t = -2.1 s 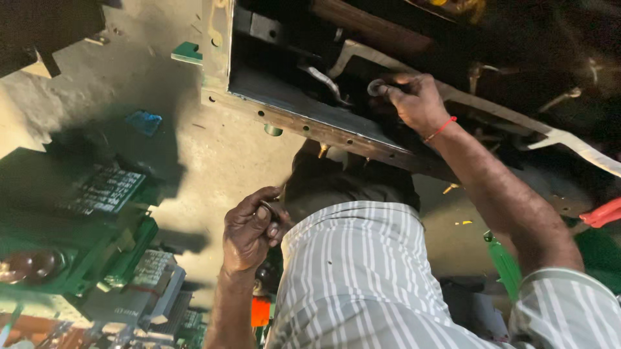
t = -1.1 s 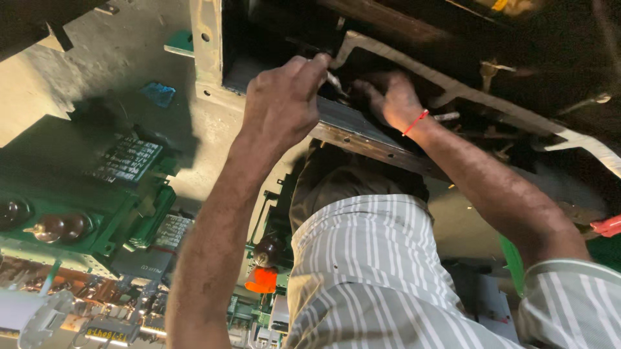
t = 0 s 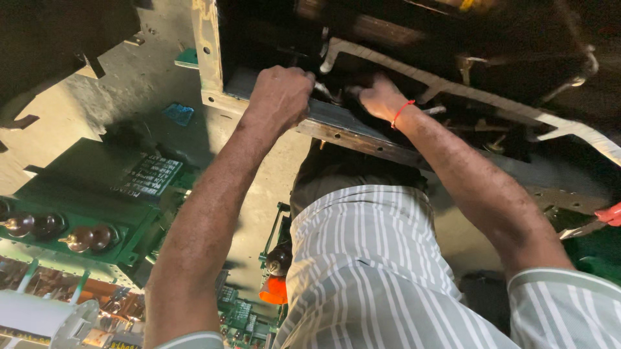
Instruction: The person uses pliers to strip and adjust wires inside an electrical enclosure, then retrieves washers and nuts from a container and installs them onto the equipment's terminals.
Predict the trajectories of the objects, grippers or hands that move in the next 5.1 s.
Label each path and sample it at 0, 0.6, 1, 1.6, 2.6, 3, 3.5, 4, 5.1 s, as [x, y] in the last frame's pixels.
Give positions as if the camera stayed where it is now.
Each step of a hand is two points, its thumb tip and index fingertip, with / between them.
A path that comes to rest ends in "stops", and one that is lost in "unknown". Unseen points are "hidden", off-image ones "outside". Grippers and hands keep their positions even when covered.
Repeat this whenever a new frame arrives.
left hand: [298, 96]/[302, 84] [300, 93]/[302, 85] [307, 83]/[301, 85] [314, 81]/[310, 83] [309, 82]/[304, 84] [310, 87]/[308, 84] [315, 81]/[309, 81] [315, 83]/[313, 81] [317, 81]/[315, 79]
right hand: [351, 92]/[351, 85] [359, 87]/[352, 77] [375, 82]/[371, 69] [378, 76]/[388, 54] [359, 72]/[382, 52] [360, 68]/[385, 50] [361, 64]/[389, 49] [367, 59]/[393, 43] [357, 63]/[384, 49]

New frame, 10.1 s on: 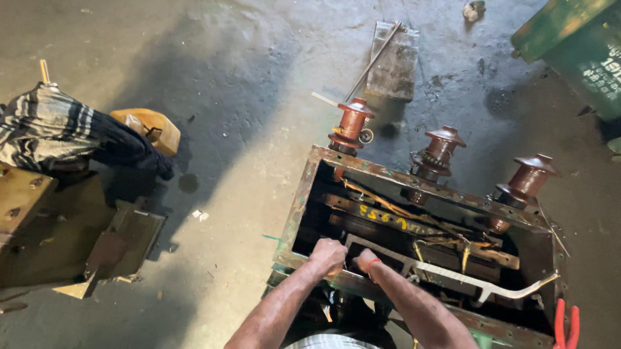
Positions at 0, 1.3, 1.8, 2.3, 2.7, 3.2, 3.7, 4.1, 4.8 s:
right hand: [348, 260]/[356, 256] [347, 260]/[355, 260] [348, 261]/[356, 261] [347, 263]/[356, 260] [347, 265]/[356, 260] [345, 263]/[355, 260] [343, 266]/[353, 262] [347, 264]/[357, 262] [348, 279]/[359, 274]

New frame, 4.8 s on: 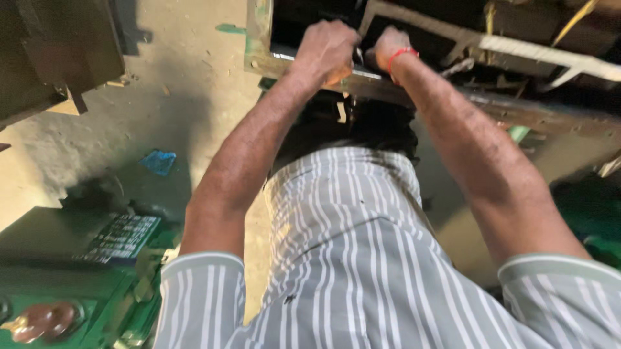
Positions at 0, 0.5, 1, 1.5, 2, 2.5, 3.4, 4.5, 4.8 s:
handful of brass nuts and washers: hidden [333, 66] [388, 137] [404, 104] [372, 96] [334, 108] [428, 87] [456, 76] [466, 78]
flat metal washer: hidden hidden [417, 126] [454, 55] hidden hidden hidden hidden hidden
left hand: [344, 52]/[348, 45] [344, 61]/[346, 56] [412, 140]/[412, 135] [418, 103]/[418, 97] [377, 95]/[384, 87] [338, 107]/[346, 98] [388, 58]/[454, 42] [411, 46]/[482, 27] [422, 51]/[497, 37]
right hand: [366, 60]/[384, 50] [480, 67]/[483, 54] [430, 131]/[427, 112] [460, 55]/[459, 47] [443, 69]/[441, 54] [458, 83]/[453, 82] [434, 105]/[452, 71] [470, 101]/[493, 81] [467, 96]/[486, 76]

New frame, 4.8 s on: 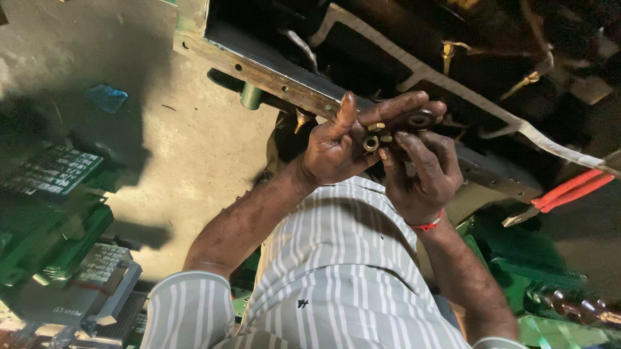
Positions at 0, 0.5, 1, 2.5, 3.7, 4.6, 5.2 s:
handful of brass nuts and washers: [376, 136] [370, 135] [356, 139] [206, 109] [232, 106] [233, 117] [225, 111]
left hand: [340, 96]/[415, 102] [335, 88]/[414, 97] [320, 89]/[395, 94] [160, 74]/[214, 67] [200, 67]/[242, 63] [200, 78]/[247, 78] [191, 71]/[238, 76]
right hand: [384, 147]/[401, 136] [376, 154]/[389, 147] [371, 141]/[376, 125] [391, 84]/[412, 75] [386, 67]/[404, 58] [378, 65]/[392, 61] [381, 64]/[394, 60]

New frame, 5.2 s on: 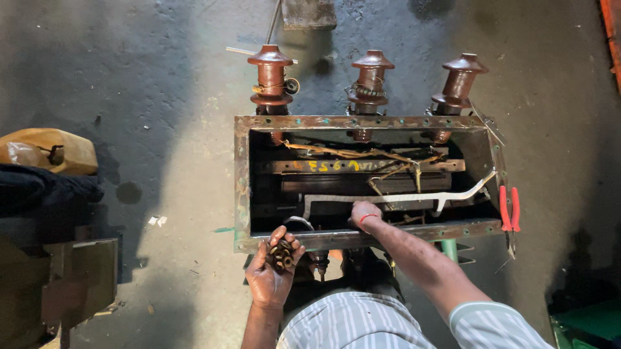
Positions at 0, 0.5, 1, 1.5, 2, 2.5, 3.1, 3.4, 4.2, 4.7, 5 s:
left hand: [258, 241]/[282, 232] [256, 240]/[279, 229] [257, 245]/[278, 234] [258, 243]/[279, 232] [262, 245]/[278, 240] [326, 214]/[327, 212] [352, 198]/[352, 197] [368, 203]/[370, 201] [381, 216]/[381, 212] [379, 214]/[377, 210] [376, 216]/[376, 213]
right hand: [350, 219]/[356, 214] [348, 221]/[356, 213] [348, 222]/[355, 215] [347, 221]/[355, 214] [348, 224]/[357, 217] [354, 225]/[362, 219] [355, 232]/[361, 224] [353, 235]/[357, 225] [345, 235]/[348, 226] stops

